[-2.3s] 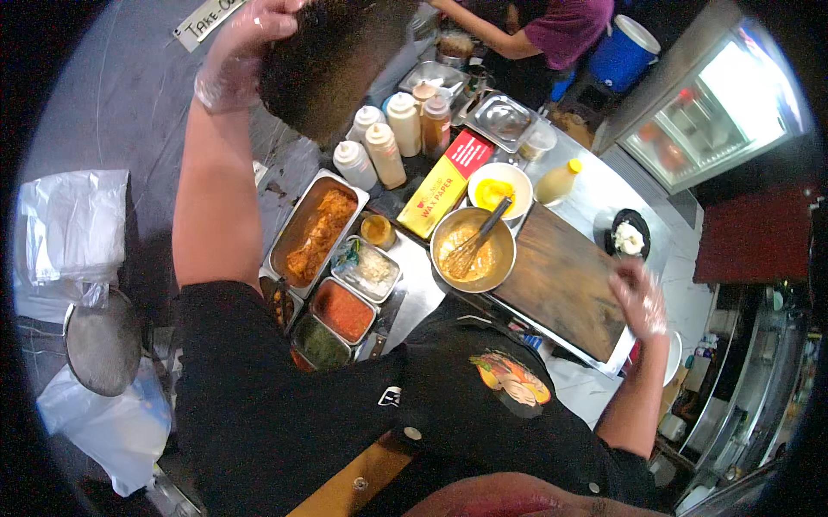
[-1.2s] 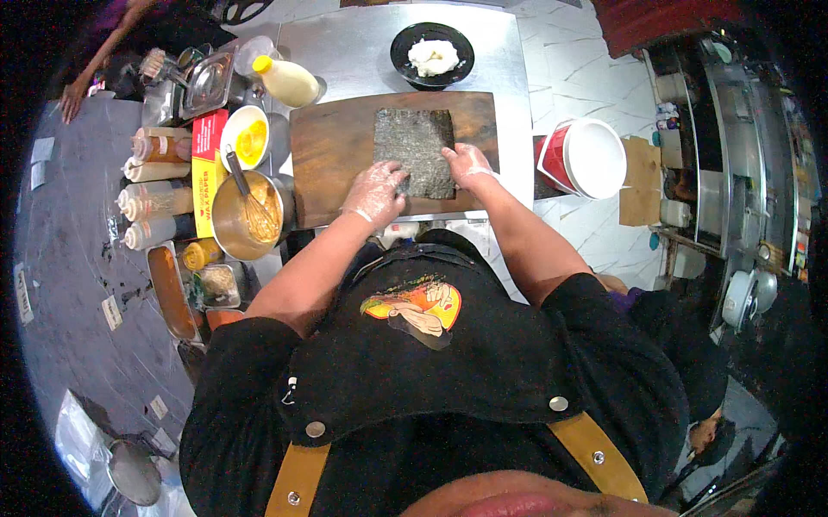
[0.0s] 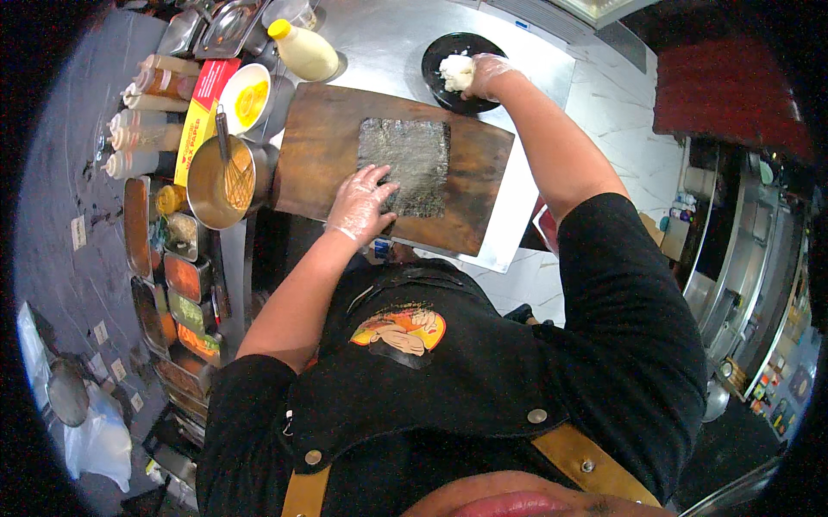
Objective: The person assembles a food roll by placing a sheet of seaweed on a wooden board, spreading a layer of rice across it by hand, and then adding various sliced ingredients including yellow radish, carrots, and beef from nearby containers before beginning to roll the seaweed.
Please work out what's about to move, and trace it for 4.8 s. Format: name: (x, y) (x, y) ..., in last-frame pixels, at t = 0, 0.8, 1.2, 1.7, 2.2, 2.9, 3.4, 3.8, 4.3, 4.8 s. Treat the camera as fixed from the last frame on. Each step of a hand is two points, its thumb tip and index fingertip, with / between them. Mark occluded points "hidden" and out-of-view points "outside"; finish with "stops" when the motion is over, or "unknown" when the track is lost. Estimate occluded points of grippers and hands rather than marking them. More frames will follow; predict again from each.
dark seaweed sheet: (404, 167) (404, 167) (404, 167) (404, 167) (404, 167) (404, 167) (416, 186) (400, 183) (401, 176) (401, 176)
portion of white rice: (466, 74) (498, 90) hidden hidden hidden (455, 237) (442, 210) (402, 179) (398, 177) (395, 174)
left hand: (391, 215)/(395, 186) (390, 210)/(393, 182) (458, 176)/(451, 151) (446, 217)/(444, 203) (403, 239)/(404, 227) (386, 169)/(397, 134) (396, 142)/(391, 130) (370, 140)/(377, 120) (446, 177)/(452, 164) (458, 197)/(461, 154)
right hand: (463, 101)/(477, 73) (472, 71)/(482, 81) (450, 146)/(438, 153) (466, 183)/(426, 170) (420, 201)/(381, 194) (453, 227)/(445, 218) (431, 205)/(443, 197) (394, 188)/(406, 164) (415, 184)/(416, 172) (478, 200)/(480, 192)

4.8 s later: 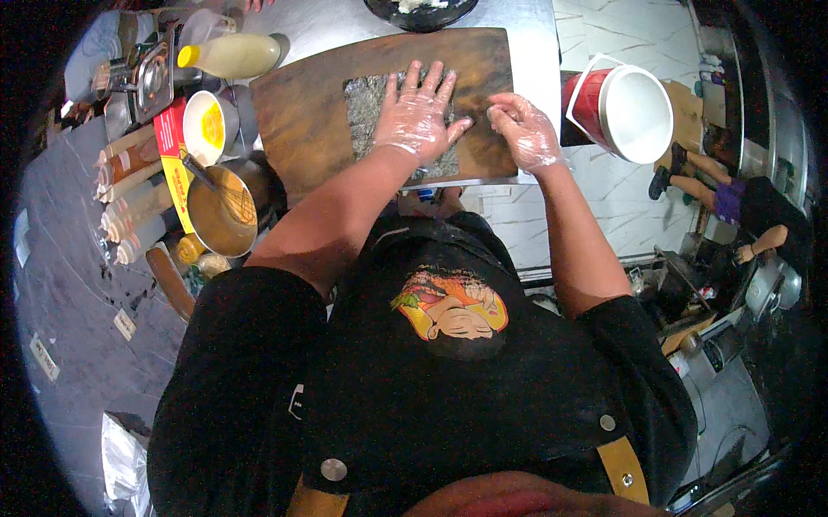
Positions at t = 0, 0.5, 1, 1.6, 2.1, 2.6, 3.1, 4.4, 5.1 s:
portion of white rice: (387, 123) (380, 124) (382, 124) (399, 138) (400, 144) (411, 112) (399, 118) (408, 121) (398, 121)
left hand: (468, 118)/(451, 71) (469, 122)/(456, 76) (473, 112)/(461, 68) (400, 153)/(363, 102) (405, 165)/(375, 113) (404, 161)/(381, 110) (395, 147)/(368, 98) (405, 177)/(384, 127) (388, 169)/(363, 118)
right hand: (492, 114)/(491, 103) (505, 98)/(503, 87) (501, 91)/(496, 82) (366, 112)/(366, 70) (353, 134)/(338, 91) (323, 144)/(305, 102) (318, 136)/(314, 96) (357, 172)/(337, 134) (340, 147)/(336, 111)

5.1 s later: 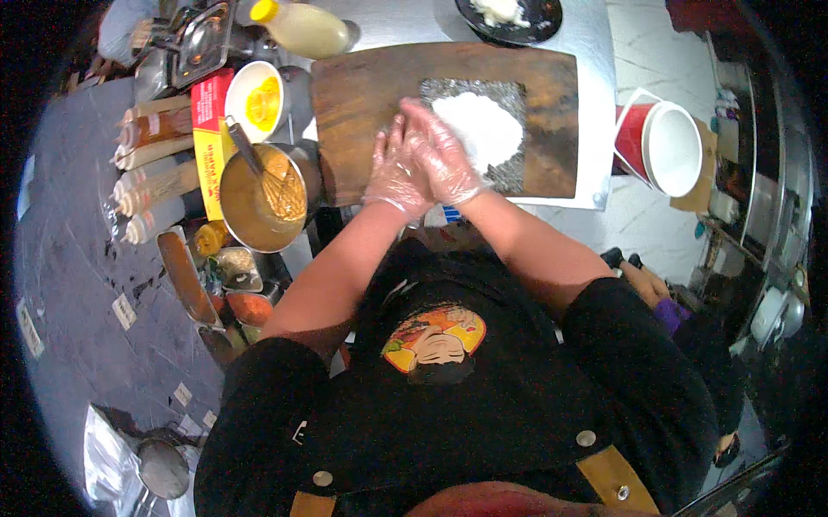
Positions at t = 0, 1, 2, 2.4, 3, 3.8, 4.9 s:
left hand: (447, 179)/(427, 123) (429, 192)/(419, 138) (426, 186)/(418, 141) (425, 186)/(419, 143) (429, 178)/(422, 131) (432, 165)/(422, 115) (434, 149)/(421, 100)
right hand: (409, 146)/(410, 108) (433, 206)/(431, 159) (438, 191)/(443, 146) (429, 191)/(427, 149) (430, 178)/(430, 133) (433, 162)/(431, 117) (432, 146)/(429, 103)

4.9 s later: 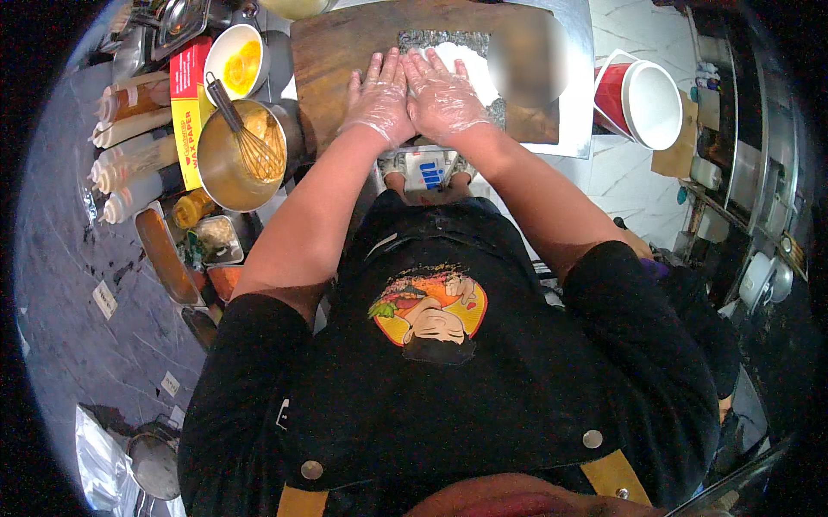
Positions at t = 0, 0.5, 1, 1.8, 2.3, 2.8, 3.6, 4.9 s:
portion of white rice: (459, 74) (454, 77) (450, 76) (456, 76) (455, 77) (451, 77) (445, 84) (437, 84)
left hand: (416, 101)/(402, 55) (415, 106)/(400, 52) (408, 117)/(402, 70) (407, 92)/(397, 45) (406, 115)/(400, 66) (409, 143)/(401, 94) (479, 114)/(485, 66) (461, 133)/(483, 92)
right hand: (413, 97)/(410, 57) (412, 96)/(418, 53) (409, 115)/(413, 73) (406, 82)/(413, 38) (405, 107)/(410, 62) (409, 140)/(411, 94) (522, 133)/(541, 97) (527, 138)/(537, 98)

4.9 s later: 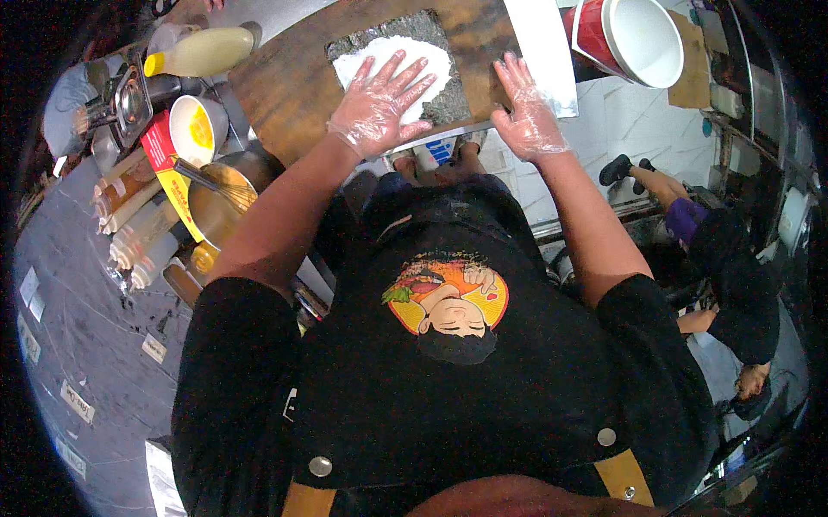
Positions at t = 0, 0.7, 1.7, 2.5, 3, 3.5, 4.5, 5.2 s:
left hand: (427, 125)/(436, 75) (455, 111)/(471, 80) (363, 139)/(355, 116) (326, 166)/(320, 153) (315, 170)/(306, 158) (336, 120)/(334, 107) (385, 70)/(374, 32) (382, 72)/(397, 34)
right hand: (501, 110)/(501, 63) (498, 116)/(499, 67) outside outside outside (518, 37)/(526, 50) (499, 75)/(515, 91) (500, 71)/(516, 89)

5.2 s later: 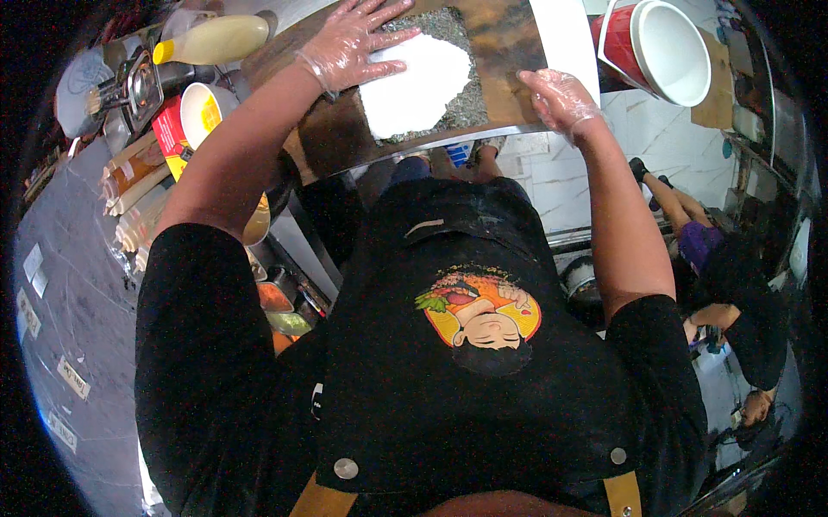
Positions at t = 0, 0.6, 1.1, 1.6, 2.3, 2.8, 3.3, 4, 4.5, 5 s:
left hand: (399, 69)/(417, 30) (415, 66)/(434, 21) (503, 60)/(500, 2) (533, 37)/outside (464, 103)/(459, 57) (465, 105)/(463, 57) (472, 100)/(459, 45) (461, 82)/(426, 27) (454, 82)/(430, 30) (453, 76)/(435, 25)
right hand: (523, 76)/(538, 95) (519, 72)/(536, 95) (520, 77)/(536, 104) (519, 80)/(535, 104) (470, 55)/(482, 47) (465, 49)/(482, 37) (488, 81)/(480, 46) (474, 76)/(464, 29) (480, 71)/(442, 35) (481, 68)/(442, 34)

